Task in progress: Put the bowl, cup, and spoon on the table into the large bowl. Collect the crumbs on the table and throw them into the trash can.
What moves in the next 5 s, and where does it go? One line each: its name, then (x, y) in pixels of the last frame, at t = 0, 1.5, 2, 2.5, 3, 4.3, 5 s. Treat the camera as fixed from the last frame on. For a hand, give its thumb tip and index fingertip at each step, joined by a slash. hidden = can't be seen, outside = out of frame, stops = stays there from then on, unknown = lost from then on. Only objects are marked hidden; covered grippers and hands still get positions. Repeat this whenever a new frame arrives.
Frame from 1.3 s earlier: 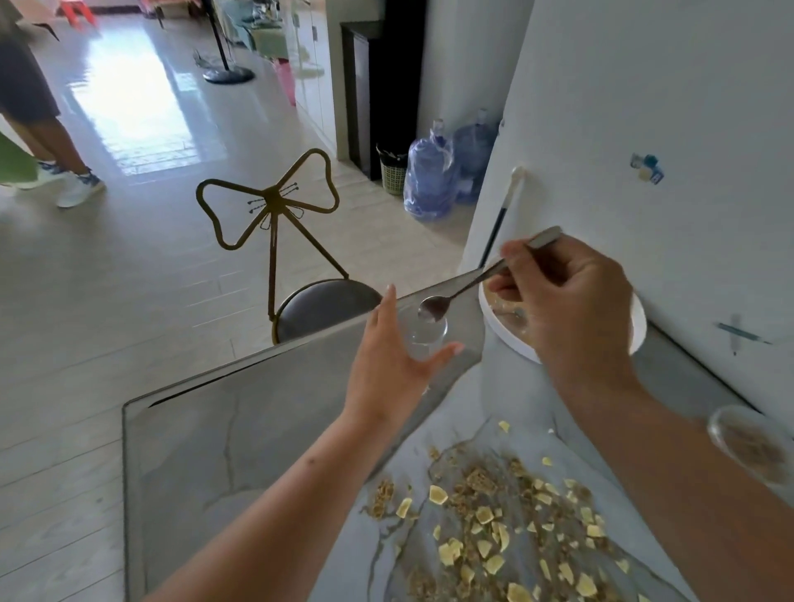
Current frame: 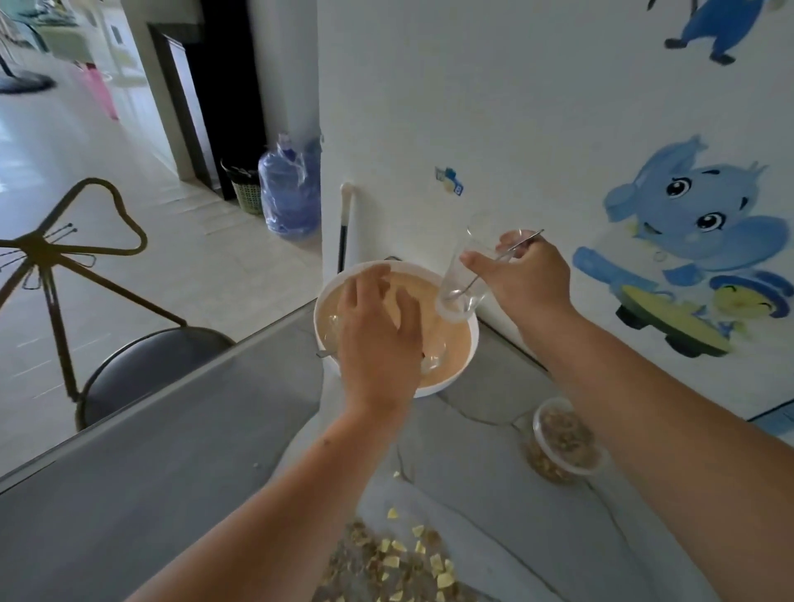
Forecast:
tall clear glass cup: (466, 278) (470, 317) stops
long metal spoon: (494, 263) (483, 313) stops
small clear plastic bowl of brown food: (564, 442) (573, 444) (475, 368) (384, 263) (356, 288) (349, 299) (349, 299)
left hand: (405, 290)/(390, 267) (530, 430)/(541, 437) (442, 358)/(439, 343) (357, 257)/(352, 256) (337, 280)/(324, 273) outside/(659, 588) unknown
right hand: (461, 248)/(499, 235) (588, 433)/(596, 424) (501, 362)/(507, 363) (408, 267)/(409, 262) (363, 291)/(375, 281) outside unknown

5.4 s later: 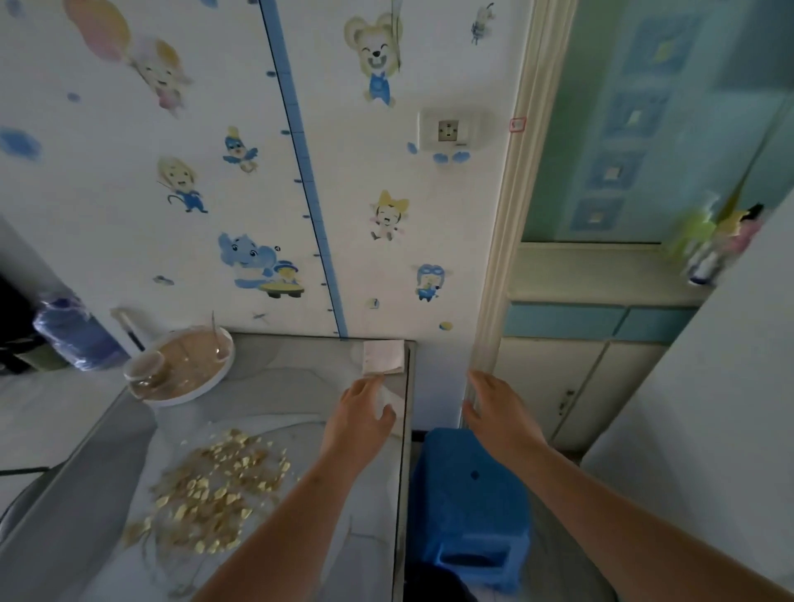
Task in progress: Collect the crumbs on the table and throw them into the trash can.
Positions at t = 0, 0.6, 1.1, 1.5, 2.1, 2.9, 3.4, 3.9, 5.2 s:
bunch of brown and yellow crumbs: (213, 490) (213, 490) (213, 490) (213, 490) (213, 490) (250, 471) (216, 495) (208, 486) (163, 526)
left hand: (389, 401)/(380, 372) (253, 438)/(259, 414) (265, 488)/(275, 467) (248, 498)/(259, 508) (207, 491)/(226, 489) (202, 463)/(228, 457) (181, 478)/(193, 470) (170, 473)/(182, 461) (122, 513)/(136, 499)
right hand: (465, 397)/(469, 368) (329, 447)/(341, 421) (310, 509)/(315, 502) (300, 510)/(299, 509) (259, 466)/(266, 456) (205, 472)/(222, 462) (228, 433)/(232, 428) (187, 448)/(191, 447) (136, 493)/(147, 486)

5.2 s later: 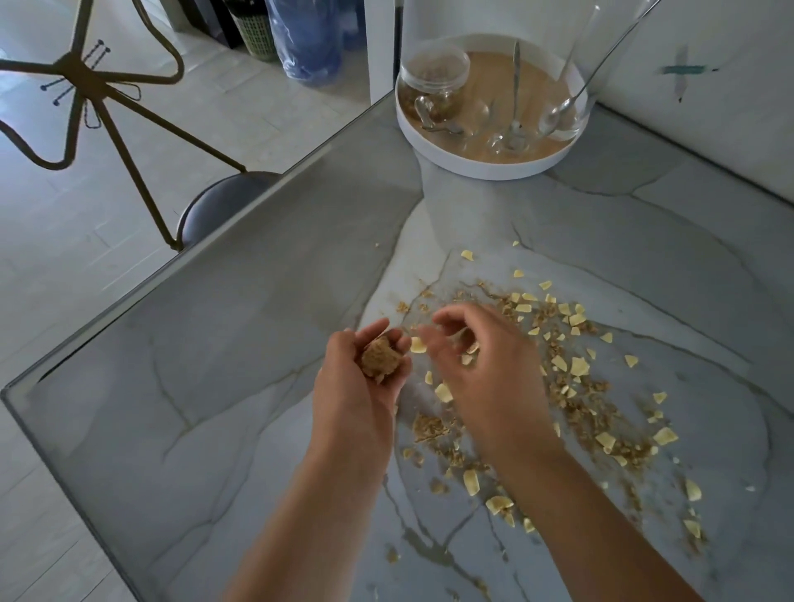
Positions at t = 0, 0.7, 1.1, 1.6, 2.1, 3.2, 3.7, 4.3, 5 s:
bunch of brown and yellow crumbs: (380, 359) (356, 379) (296, 411) (291, 422) (293, 425) (344, 432) (351, 430) (382, 445) (437, 456)
left hand: (367, 336)/(393, 324) (340, 355)/(373, 347) (283, 389)/(306, 378) (272, 394)/(301, 382) (277, 397)/(302, 385) (342, 402)/(355, 387) (344, 396)/(369, 383) (384, 413)/(404, 393) (436, 421)/(465, 410)
right hand: (419, 330)/(432, 323) (379, 375)/(368, 352) (357, 363)/(359, 339) (352, 381)/(360, 351) (356, 385)/(352, 366) (472, 389)/(467, 380) (427, 450)/(427, 423) (514, 436)/(520, 411) (513, 431)/(521, 429)

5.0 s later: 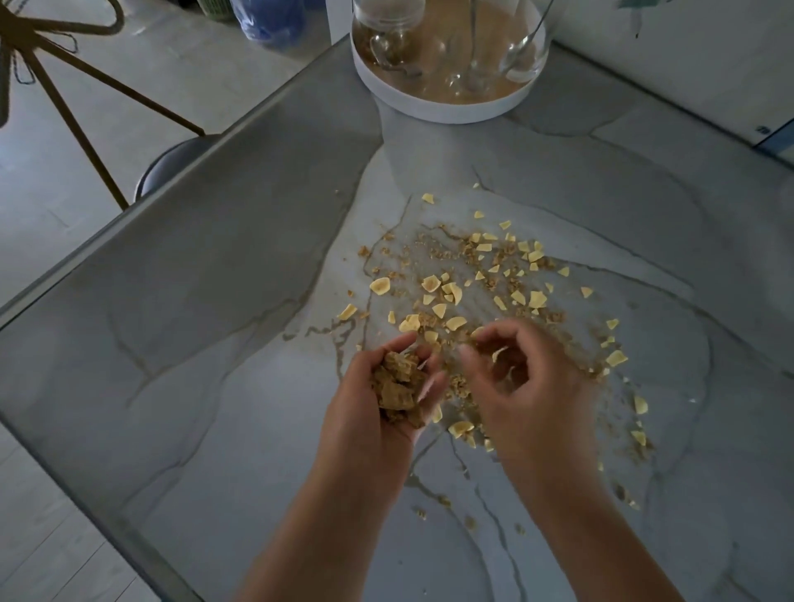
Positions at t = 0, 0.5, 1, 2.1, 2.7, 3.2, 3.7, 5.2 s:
bunch of brown and yellow crumbs: (398, 385) (377, 384) (376, 387) (384, 407) (403, 415) (394, 414) (370, 407) (405, 340)
left hand: (395, 351)/(423, 339) (373, 354)/(403, 340) (368, 356)/(391, 342) (385, 369)/(404, 348) (403, 378)/(424, 353) (394, 376)/(414, 353) (369, 368)/(386, 347) (402, 308)/(420, 288)
right hand: (465, 350)/(473, 347) (492, 328)/(497, 328) (431, 355)/(431, 361) (453, 428)/(471, 394) (482, 372)/(500, 366) (420, 409)/(427, 413) (424, 350)/(431, 349) (391, 345)/(402, 331)

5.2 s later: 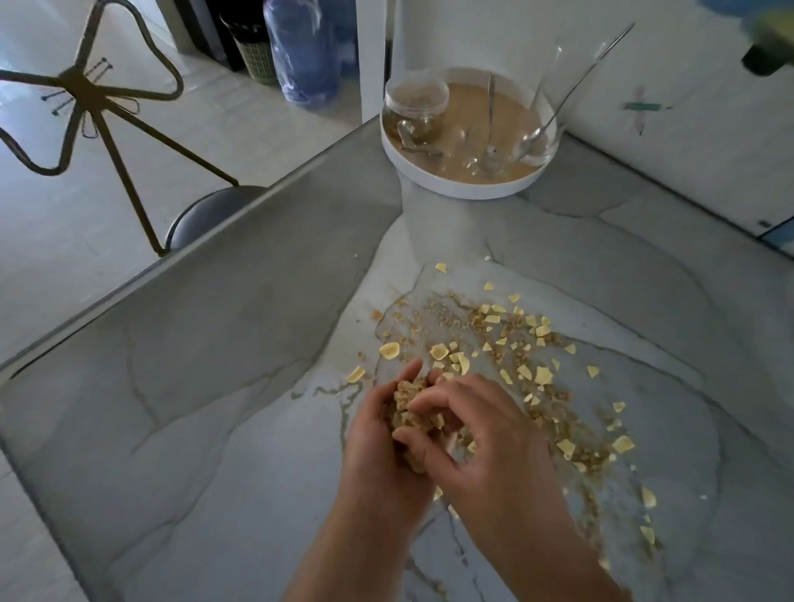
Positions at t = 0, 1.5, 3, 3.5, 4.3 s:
bunch of brown and yellow crumbs: (411, 412) (491, 431) (412, 461) (398, 498) (355, 465)
left hand: (410, 379)/(429, 361) (503, 391)/(511, 376) (416, 415)/(436, 391) (411, 432)/(428, 434) (363, 419)/(380, 395)
right hand: (398, 425)/(409, 409) (612, 438)/(631, 424) (502, 430)/(505, 423) (396, 475)/(392, 467) (400, 399)/(408, 387)

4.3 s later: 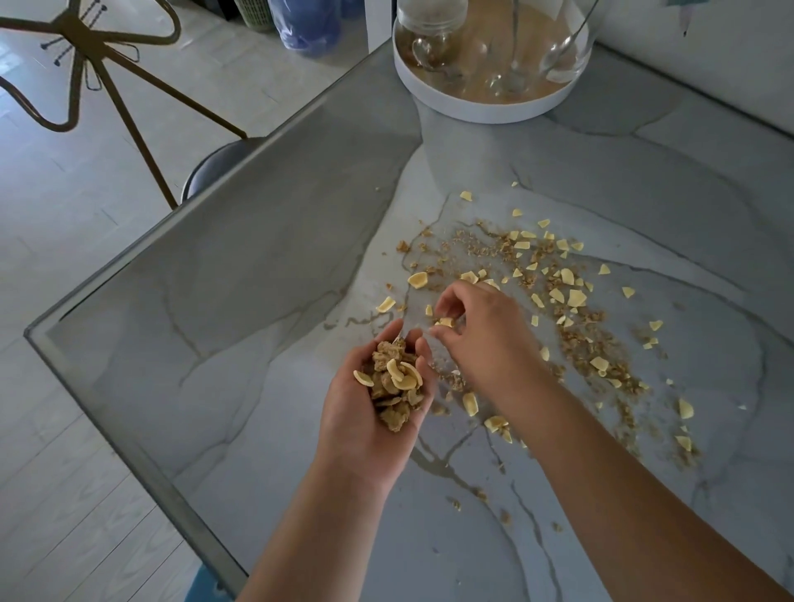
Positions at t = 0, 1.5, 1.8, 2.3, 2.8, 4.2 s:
bunch of brown and yellow crumbs: (393, 382) (350, 361) (360, 360) (411, 358) (433, 369) (590, 595)
few pale yellow chip pieces: hidden hidden hidden (609, 277) (577, 296) hidden
left hand: (398, 340)/(414, 317) (355, 317)/(373, 301) (367, 316)/(388, 297) (419, 316)/(440, 296) (438, 326)/(462, 305) (595, 517)/(622, 519)
right hand: (431, 326)/(439, 313) (378, 312)/(380, 305) (393, 311)/(381, 305) (610, 272)/(602, 271) (563, 291)/(580, 295) (666, 536)/(649, 548)

